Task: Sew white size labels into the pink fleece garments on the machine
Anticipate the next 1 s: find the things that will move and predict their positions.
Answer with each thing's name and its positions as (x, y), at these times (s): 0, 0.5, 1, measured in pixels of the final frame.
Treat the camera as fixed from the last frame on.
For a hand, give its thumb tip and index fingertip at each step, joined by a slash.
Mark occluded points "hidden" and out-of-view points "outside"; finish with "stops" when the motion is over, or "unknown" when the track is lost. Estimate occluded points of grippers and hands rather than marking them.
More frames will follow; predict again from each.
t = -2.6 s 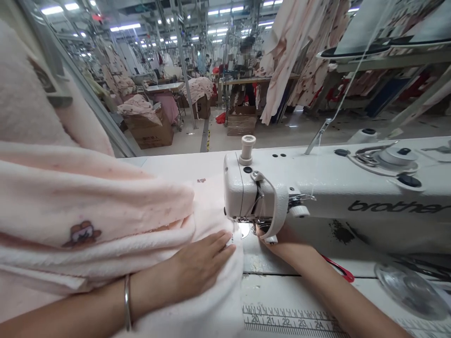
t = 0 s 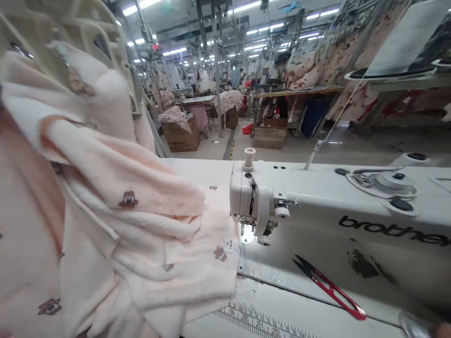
pink fleece garment: hidden outside (140, 202)

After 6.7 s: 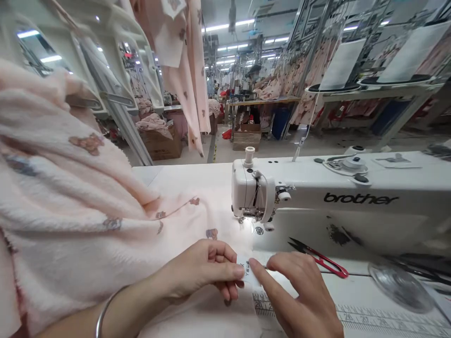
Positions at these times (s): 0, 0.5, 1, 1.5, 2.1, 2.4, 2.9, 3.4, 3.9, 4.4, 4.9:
pink fleece garment: (99, 211) (99, 211) (126, 223) (128, 229) (133, 233) (134, 233) (131, 234) (133, 230) (133, 228) (140, 225) (136, 223)
small white size label: (246, 269) (248, 263) (232, 232) (238, 233) (242, 248) (242, 248) (242, 247) (241, 248) (240, 247) (241, 247) (238, 234)
left hand: (246, 265)/(237, 270) (246, 259)/(240, 254) (231, 230)/(228, 233) (233, 231)/(233, 233) (242, 243)/(238, 249) (241, 244)/(238, 249) (230, 250)/(234, 237) (236, 281)/(245, 256) (236, 281)/(247, 255) (237, 278)/(245, 254) (234, 264)/(241, 240)
right hand: (277, 282)/(254, 265) (253, 259)/(259, 275) (261, 286)/(255, 270) (252, 272)/(255, 283) (252, 277)/(252, 256) (253, 277)/(252, 256) (252, 275)/(249, 256) (252, 278)/(250, 256) (252, 278)/(250, 256) (256, 275)/(256, 254) (269, 233)/(254, 229)

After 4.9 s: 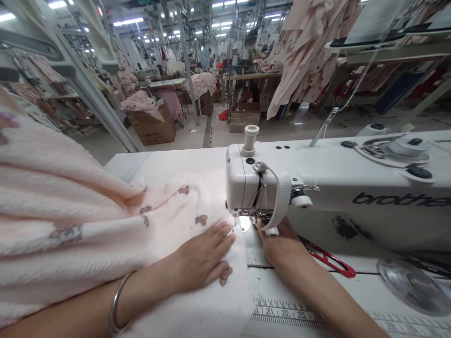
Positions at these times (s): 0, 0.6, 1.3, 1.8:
small white size label: (233, 230) (232, 226) (233, 217) (232, 215)
left hand: (227, 265)/(236, 238) (227, 259)/(238, 233) (228, 248)/(235, 226) (229, 245)/(234, 221)
right hand: (268, 230)/(251, 224) (267, 261)/(239, 232) (273, 264)/(241, 231) (265, 271)/(239, 242)

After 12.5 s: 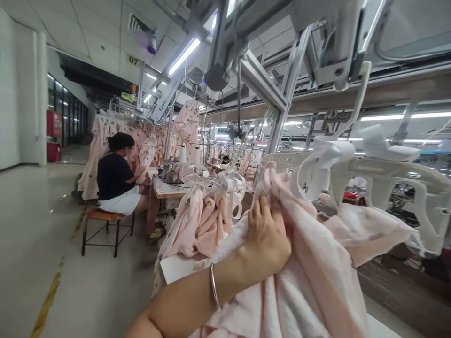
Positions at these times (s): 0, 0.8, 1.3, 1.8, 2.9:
pink fleece garment: (296, 268) (273, 320) outside outside outside
left hand: (287, 228)/(276, 202) (317, 287)/(289, 274) (314, 286)/(314, 289) (294, 285)/(293, 264) unknown

